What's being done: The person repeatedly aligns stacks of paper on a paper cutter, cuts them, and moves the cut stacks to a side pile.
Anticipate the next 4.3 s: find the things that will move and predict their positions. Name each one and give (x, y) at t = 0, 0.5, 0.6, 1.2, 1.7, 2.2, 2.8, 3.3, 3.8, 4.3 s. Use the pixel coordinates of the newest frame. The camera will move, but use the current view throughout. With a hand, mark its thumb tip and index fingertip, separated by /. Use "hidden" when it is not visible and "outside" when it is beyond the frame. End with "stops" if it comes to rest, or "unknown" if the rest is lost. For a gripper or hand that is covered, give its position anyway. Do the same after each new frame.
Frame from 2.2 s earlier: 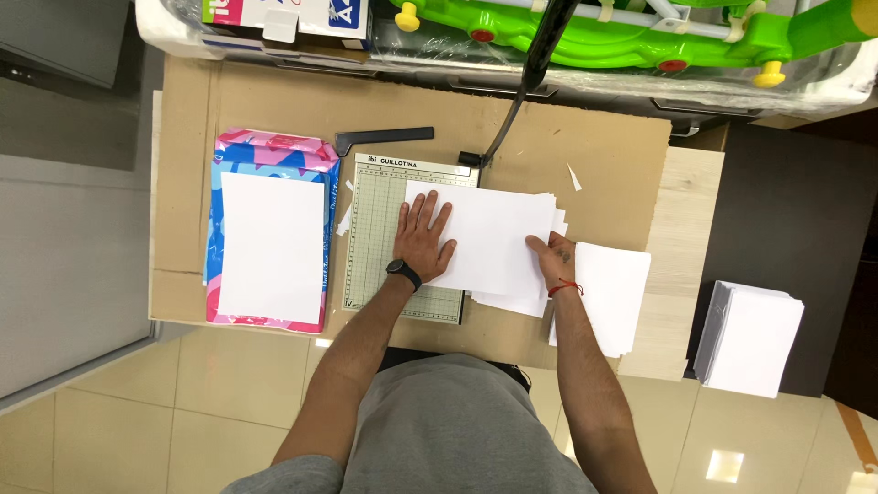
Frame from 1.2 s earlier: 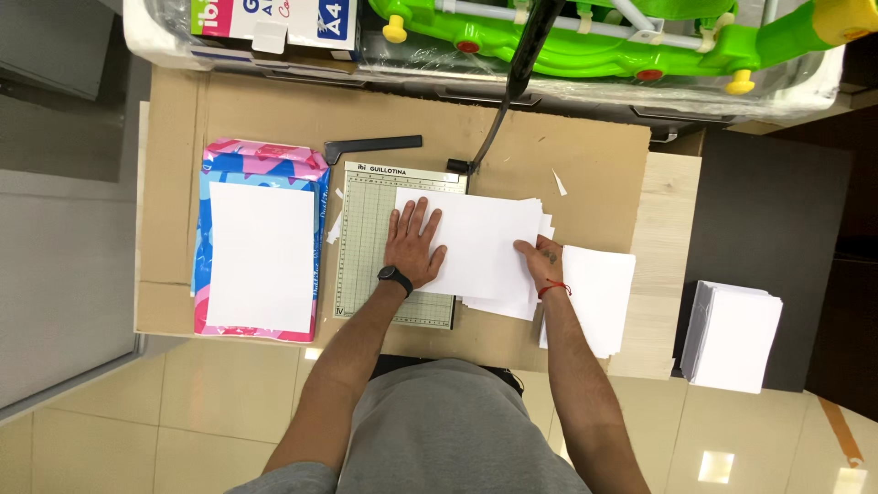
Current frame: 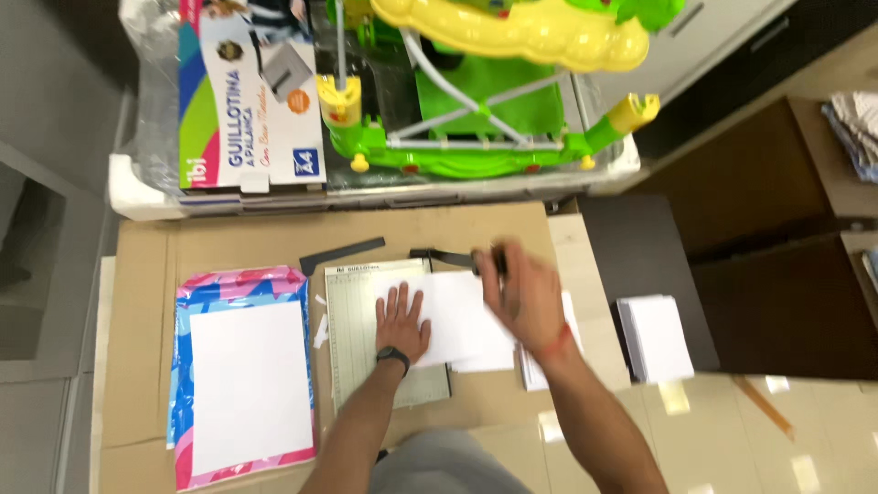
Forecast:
black paper cutter lever arm: (473, 261) (446, 342) (445, 343) (444, 343) (472, 324) (478, 215) (458, 189) stops
stack of white paper sheets: (436, 318) (410, 320) (411, 322) (408, 319) (409, 319) (417, 331) (415, 330) (464, 321) (476, 325) (493, 361)
left hand: (430, 320)/(422, 289) (430, 320)/(423, 290) (430, 321)/(422, 291) (429, 321)/(420, 291) (430, 319)/(419, 286) (442, 322)/(428, 287) (437, 328)/(422, 297) (463, 323)/(454, 290) (467, 325)/(461, 270) (484, 358)/(481, 305)
right hand: (480, 256)/(493, 259) (456, 417)/(460, 423) (458, 414)/(456, 426) (456, 404)/(454, 421) (475, 364)/(486, 333) (488, 210)/(485, 205) (465, 289)/(461, 294) (477, 339)/(483, 341) (512, 375)/(514, 386) (505, 415)/(496, 424)

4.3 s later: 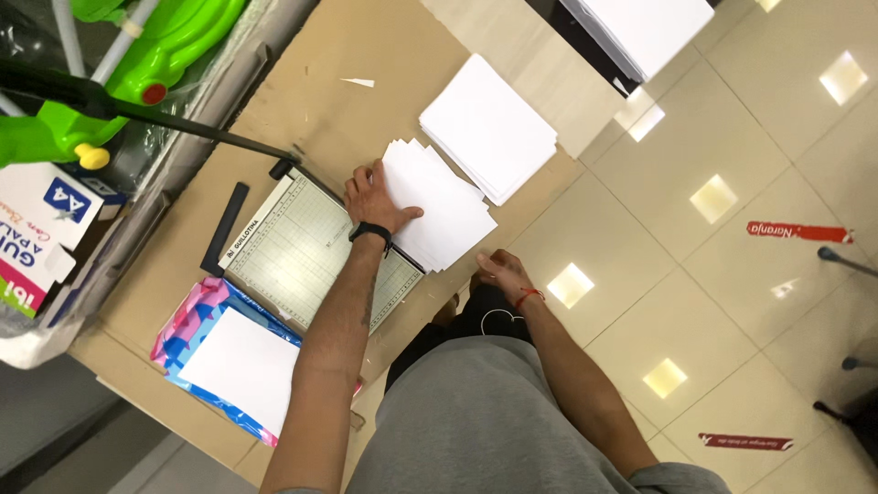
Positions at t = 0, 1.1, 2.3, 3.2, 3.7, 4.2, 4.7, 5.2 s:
stack of white paper sheets: (434, 206) (500, 303) (298, 313) (285, 326) (301, 320) (296, 322) (303, 319) (295, 329)
left hand: (421, 212)/(378, 161) (454, 307)/(428, 242) (282, 335)/(267, 331) (256, 344)/(253, 342) (291, 341)/(271, 332) (294, 338)/(273, 332) (302, 336)/(288, 327) (298, 349)/(276, 336)
right hand: (473, 252)/(482, 255) (512, 320)/(512, 308) (317, 299)/(306, 289) (293, 289)/(298, 284) (323, 320)/(293, 264) (315, 328)/(291, 305) (321, 320)/(303, 310) (316, 325)/(297, 313)

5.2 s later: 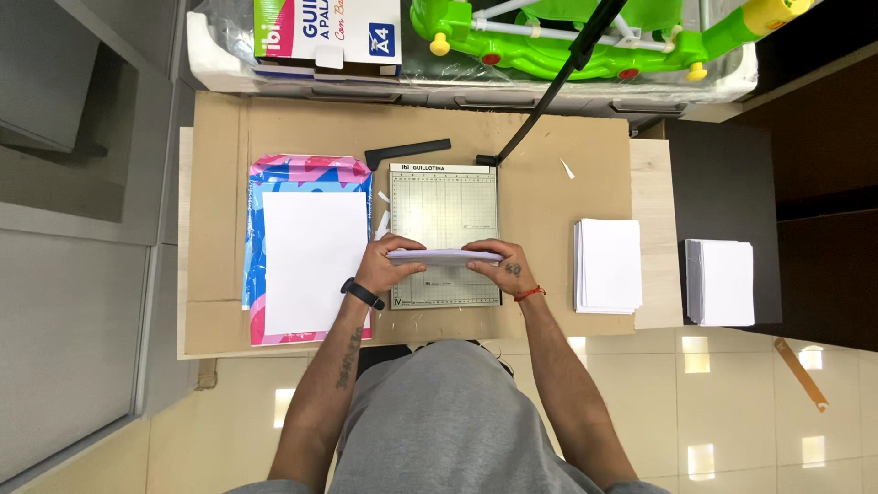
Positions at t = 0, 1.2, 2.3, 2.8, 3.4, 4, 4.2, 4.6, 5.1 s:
stack of white paper sheets: (444, 255) (441, 255) (443, 262) (453, 249) (545, 288) (591, 271) (590, 264) (592, 267) (600, 266)
left hand: (429, 269)/(424, 246) (421, 257)/(422, 262) (420, 247)/(407, 221) (451, 244)/(442, 230) (550, 287)/(549, 260) (598, 267)/(584, 252) (598, 256)/(585, 243) (599, 258)/(579, 237) (608, 262)/(592, 246)
right hand: (461, 267)/(463, 247) (446, 282)/(445, 258) (461, 270)/(462, 268) (452, 270)/(461, 268) (597, 299)/(592, 294) (635, 270)/(641, 285) (630, 263)/(635, 272) (631, 266)/(642, 259) (635, 262)/(649, 259)

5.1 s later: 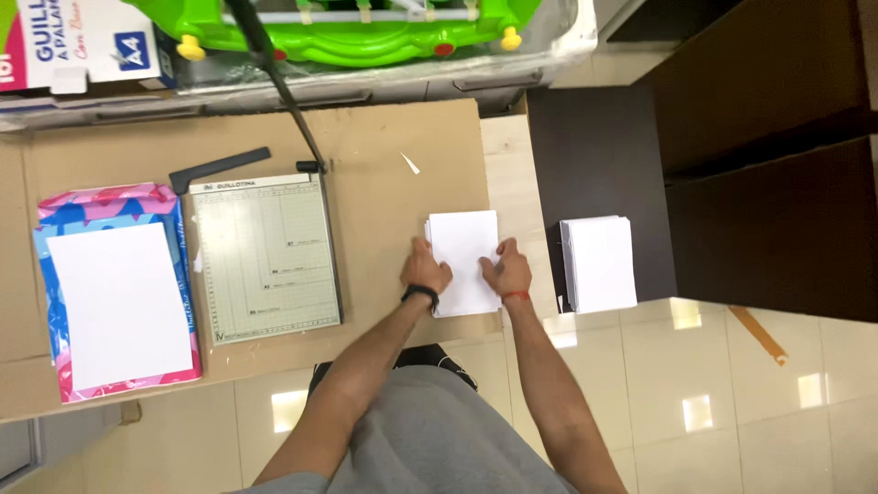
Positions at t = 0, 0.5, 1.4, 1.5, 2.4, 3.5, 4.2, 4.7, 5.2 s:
thin bunch of white paper sheets: hidden hidden (83, 295) (83, 295) (79, 293) (84, 297) (74, 295) (70, 293) (62, 298)
left hand: (444, 264)/(429, 247) (337, 352)/(349, 350) (97, 419)/(105, 404) (86, 405)/(99, 393) (86, 376)/(90, 368) (83, 381)/(86, 376) (61, 371)/(66, 371) (66, 373)/(65, 376) (55, 391)/(10, 364)
right hand: (481, 258)/(498, 253) (328, 315)/(350, 336) (109, 387)/(98, 350) (116, 383)/(102, 348) (93, 384)/(102, 351) (92, 361)/(116, 347) (91, 373)/(113, 348) (94, 384)/(91, 348) (93, 378)/(89, 340)

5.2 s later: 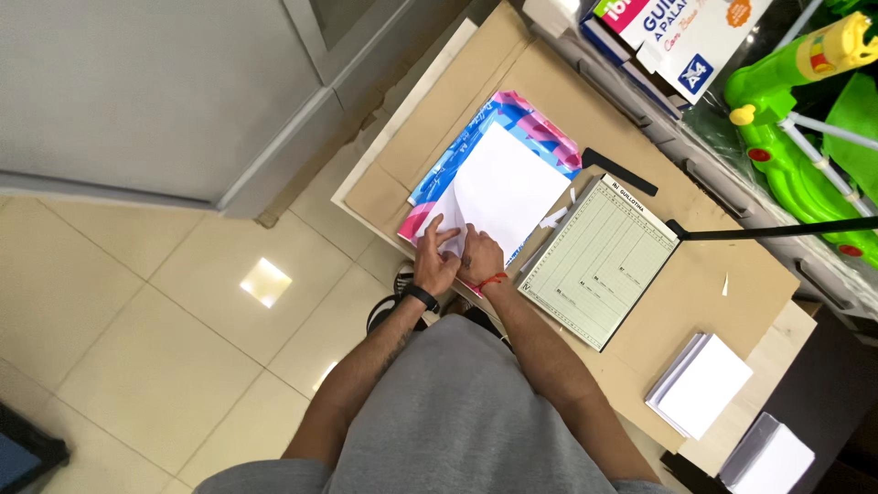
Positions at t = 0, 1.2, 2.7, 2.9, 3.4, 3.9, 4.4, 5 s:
thin bunch of white paper sheets: (497, 195) (609, 302) (640, 303) (643, 297) (651, 295) stops
left hand: (450, 257)/(444, 214) (560, 267)/(565, 254) (615, 274)/(615, 232) (640, 284)/(656, 260) (643, 288)/(655, 262) stops
right hand: (452, 259)/(464, 228) (659, 351)/(665, 345) (673, 325)/(670, 328) (674, 318)/(673, 321) (683, 311)/(683, 316) (685, 313)/(683, 317) (687, 311)/(686, 316) (708, 328)/(711, 325)

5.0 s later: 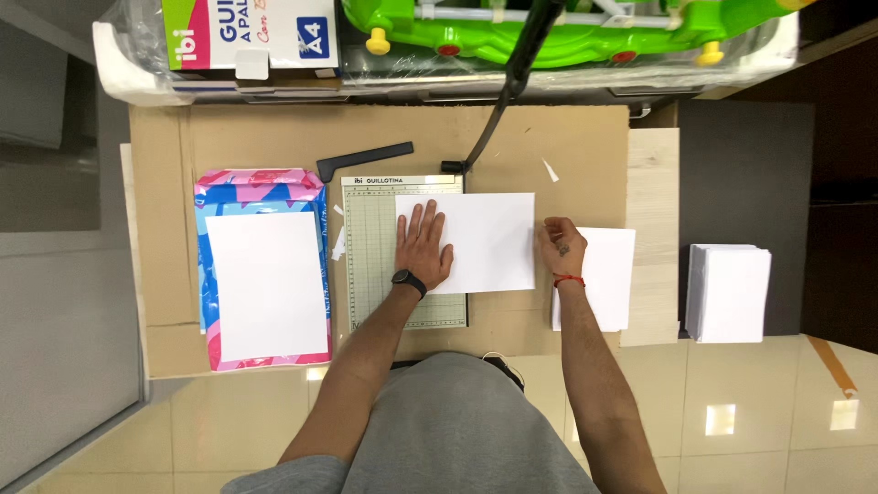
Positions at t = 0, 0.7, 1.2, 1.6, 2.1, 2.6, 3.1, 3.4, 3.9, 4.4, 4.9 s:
black paper cutter lever arm: (513, 85) (501, 91) (466, 262) (460, 250) (461, 254) (473, 269) (494, 122) (500, 85) (486, 82) stops
thin bunch of white paper sheets: (465, 243) (456, 242) (453, 236) (420, 234) (419, 239) (419, 233) (423, 244) (432, 249) (434, 248) (482, 256) (455, 268)
left hand: (451, 245)/(444, 212) (453, 243)/(443, 203) (448, 238)/(439, 198) (447, 239)/(443, 203) (445, 243)/(440, 208) (446, 236)/(439, 198) (447, 242)/(429, 198) (455, 244)/(440, 202) (453, 247)/(439, 209) (484, 299)/(467, 262) (329, 358)/(333, 350)
right hand: (541, 229)/(545, 222) (482, 50)/outside (455, 342)/(474, 336) (466, 322)/(456, 340) (464, 321)/(456, 337) (456, 353)/(495, 289) (507, 113)/(512, 145) (507, 65)/(523, 48) (465, 270)/(467, 269) (519, 267)/(536, 265) (352, 314)/(360, 306)

